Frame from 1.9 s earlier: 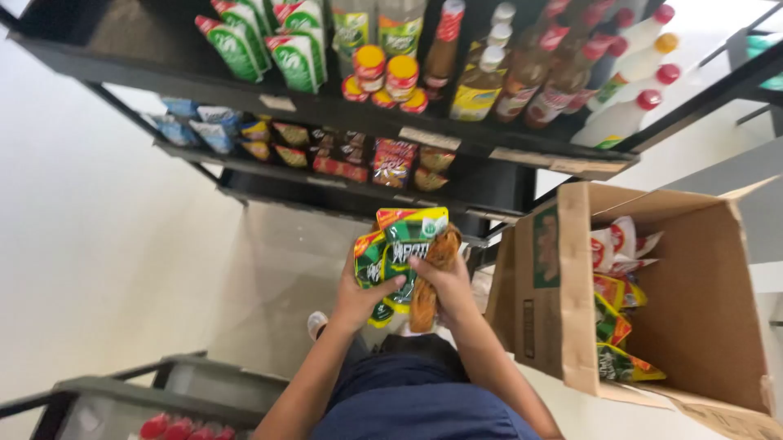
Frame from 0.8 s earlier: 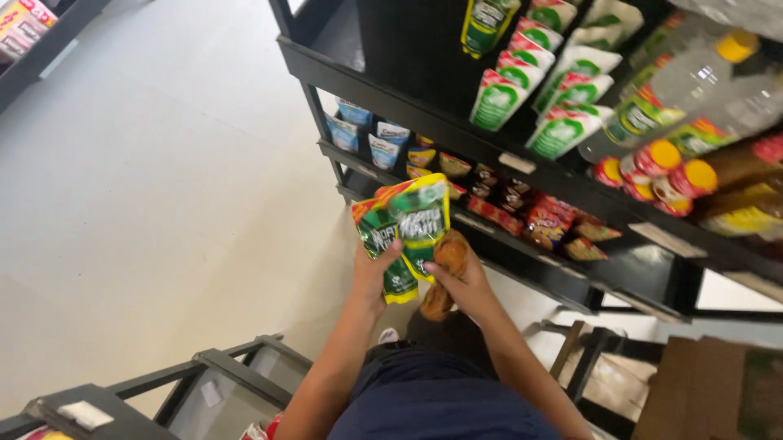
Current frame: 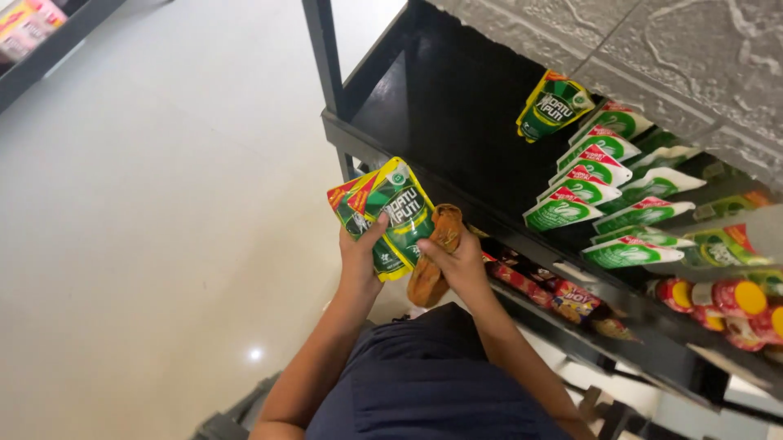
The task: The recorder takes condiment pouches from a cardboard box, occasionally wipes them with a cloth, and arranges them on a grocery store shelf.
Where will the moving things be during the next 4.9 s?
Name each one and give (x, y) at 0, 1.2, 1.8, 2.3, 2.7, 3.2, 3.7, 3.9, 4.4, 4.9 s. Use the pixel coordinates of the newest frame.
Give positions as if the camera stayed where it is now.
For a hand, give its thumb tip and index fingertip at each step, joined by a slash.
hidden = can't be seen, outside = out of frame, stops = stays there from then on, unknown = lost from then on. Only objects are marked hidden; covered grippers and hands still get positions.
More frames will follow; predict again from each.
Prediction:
orange-brown cloth: (436, 254) (389, 180) (370, 169) (453, 231) (447, 245) (486, 158) (521, 137) (503, 147) (483, 143) (423, 206)
green Datu Puti pouch: (403, 213) (348, 241) (353, 236) (385, 203) (363, 196) (464, 118) (529, 106) (516, 117) stops
green Datu Puti pouch: (365, 225) (350, 233) (363, 219) (375, 200) (385, 196) (427, 124) (438, 131) (440, 128) (425, 147) (398, 205)
left hand: (384, 215)/(374, 198) (367, 233)/(357, 213) (377, 222)/(374, 181) (392, 215)/(394, 178) (405, 214)/(393, 170) (445, 142)/(427, 102) (459, 138)/(446, 110) (459, 136)/(446, 108) (432, 128)/(427, 112) (387, 162)/(424, 179)
right hand: (421, 242)/(426, 227) (388, 182)/(392, 189) (383, 202)/(386, 165) (421, 212)/(451, 193) (436, 203)/(453, 182) (530, 123)/(532, 122) (566, 105)/(570, 103) (538, 116)/(571, 125) (518, 129)/(518, 123) (458, 204)/(471, 186)

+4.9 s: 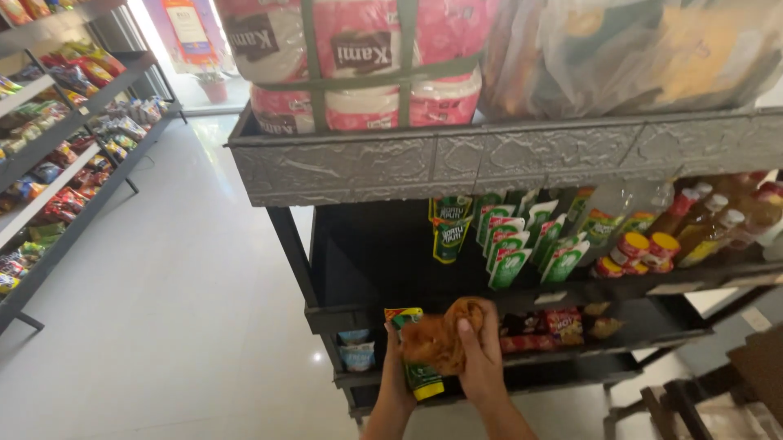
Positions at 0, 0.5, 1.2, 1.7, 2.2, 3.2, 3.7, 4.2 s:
orange-brown cloth: (440, 339) (429, 332) (568, 381) (619, 392) (635, 415) (653, 402) (663, 432) (676, 436)
green Datu Puti pouch: (415, 356) (434, 408) (555, 435) outside (595, 439) outside (624, 426) (589, 435)
left hand: (387, 327)/(417, 323) (409, 362)/(428, 366) (536, 390)/(547, 392) (583, 406)/(598, 409) (575, 398)/(588, 398) outside (602, 409)/(594, 400) (569, 404)/(601, 409)
right hand: (465, 319)/(460, 302) (420, 369)/(416, 338) (564, 385)/(571, 373) (615, 393)/(621, 389) (641, 422)/(635, 394) (661, 405)/(651, 399) (640, 437)/(630, 409) (679, 424)/(672, 403)

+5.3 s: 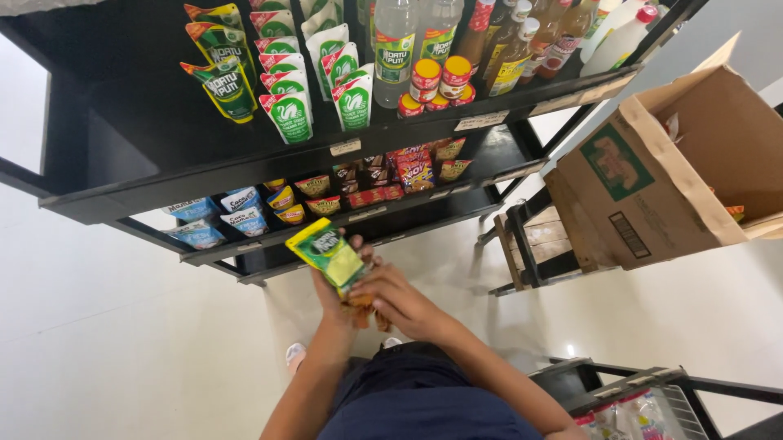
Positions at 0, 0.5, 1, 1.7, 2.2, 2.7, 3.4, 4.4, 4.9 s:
orange-brown cloth: (367, 299) (363, 261) (388, 295) (284, 213) (177, 134) (207, 65) hidden (248, 140) (253, 141)
green Datu Puti pouch: (328, 255) (348, 260) (345, 251) (214, 195) (198, 174) (213, 95) (241, 91) (235, 79) (238, 75)
left hand: (311, 252)/(341, 233) (334, 258)/(349, 235) (352, 253)/(345, 242) (234, 193)/(231, 190) (237, 187)/(215, 152) (229, 102)/(205, 71) (247, 86)/(255, 68) (239, 110)/(240, 107) (236, 72)/(227, 57)
right hand: (375, 303)/(358, 292) (367, 294)/(365, 251) (369, 272)/(361, 257) (273, 198)/(279, 195) (163, 104)/(186, 122) (192, 6)/outside (217, 23)/(227, 22) (226, 119)/(243, 113) (228, 119)/(231, 104)

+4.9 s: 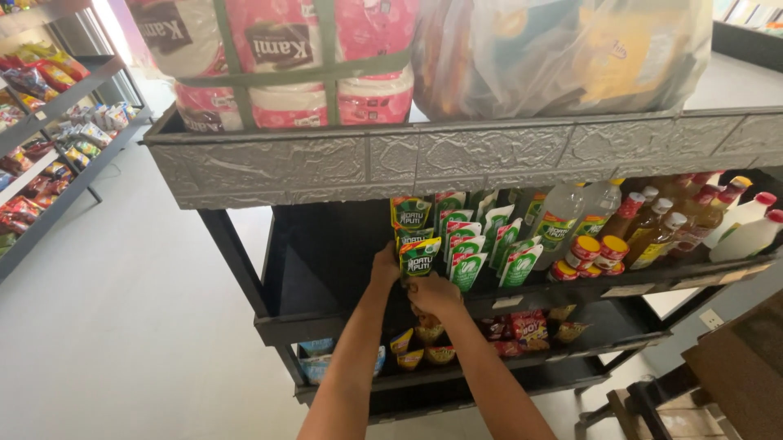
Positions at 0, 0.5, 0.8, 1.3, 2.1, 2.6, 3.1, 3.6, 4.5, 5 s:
orange-brown cloth: (423, 313) (428, 296) (424, 300) (441, 336) outside outside outside outside outside outside
green Datu Puti pouch: (420, 260) (428, 241) stops
left hand: (408, 255)/(400, 243) (406, 242)/(401, 236) (398, 248)/(394, 241) (418, 311)/(419, 309) outside outside outside outside outside outside
right hand: (409, 294)/(409, 281) (415, 274)/(415, 265) (413, 278)/(414, 267) (452, 322)/(452, 316) outside outside outside outside outside outside

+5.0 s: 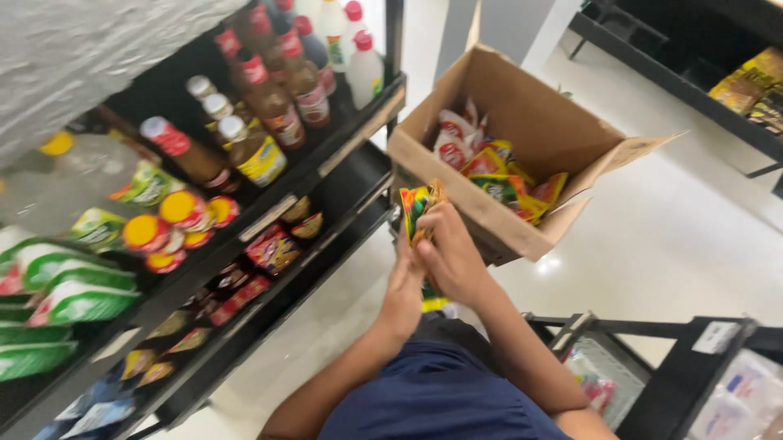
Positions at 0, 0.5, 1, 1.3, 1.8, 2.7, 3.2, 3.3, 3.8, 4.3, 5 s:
orange-brown cloth: (429, 214) (372, 298) (321, 309) (370, 260) (351, 271) (391, 288) (343, 347) (324, 365) (273, 365) (312, 341) (300, 308)
green Datu Puti pouch: (421, 244) (379, 279) (348, 307) (376, 324) (388, 309) (386, 291) (339, 308) (324, 303) (299, 295) (310, 281) (357, 333)
left hand: (413, 254)/(413, 222) (358, 298)/(361, 264) (316, 327)/(328, 284) (341, 336)/(376, 315) (356, 305)/(372, 279) (369, 284)/(373, 252) (296, 298)/(349, 277) (285, 308)/(343, 288) (274, 327)/(297, 304) (278, 293)/(313, 257) (316, 325)/(338, 311)
right hand: (420, 239)/(424, 221) (361, 306)/(366, 298) (325, 308)/(314, 273) (386, 233)/(383, 238) (355, 273)/(362, 268) (374, 296)/(378, 273) (341, 358)/(335, 328) (331, 394)/(319, 388) (279, 368)/(279, 348) (311, 344)/(299, 295) (287, 273)/(268, 267)

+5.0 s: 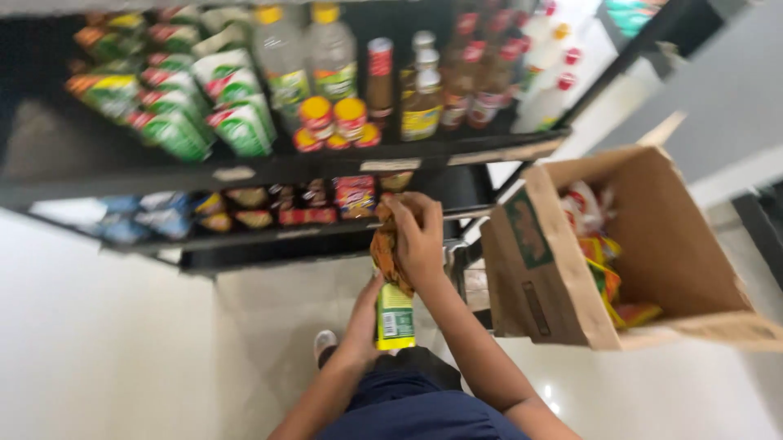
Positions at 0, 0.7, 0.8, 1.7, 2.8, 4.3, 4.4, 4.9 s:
orange-brown cloth: (390, 247) (295, 270) (266, 261) (82, 192) (74, 119) (172, 151) (179, 173) (344, 272)
green Datu Puti pouch: (394, 306) (242, 336) (212, 338) (56, 202) outside outside stops
left hand: (377, 272)/(399, 275) (277, 303)/(298, 284) (264, 313)/(275, 284) (103, 209)/(135, 182) (87, 195)/(81, 157) (131, 125)/(102, 84) (125, 142)/(103, 118) (300, 255)/(304, 245)
right hand: (400, 214)/(392, 199) (279, 223)/(282, 249) (258, 205)/(266, 241) (82, 205)/(74, 165) (73, 95)/(102, 115) (168, 139)/(185, 134) (176, 152)/(184, 151) (360, 260)/(360, 259)

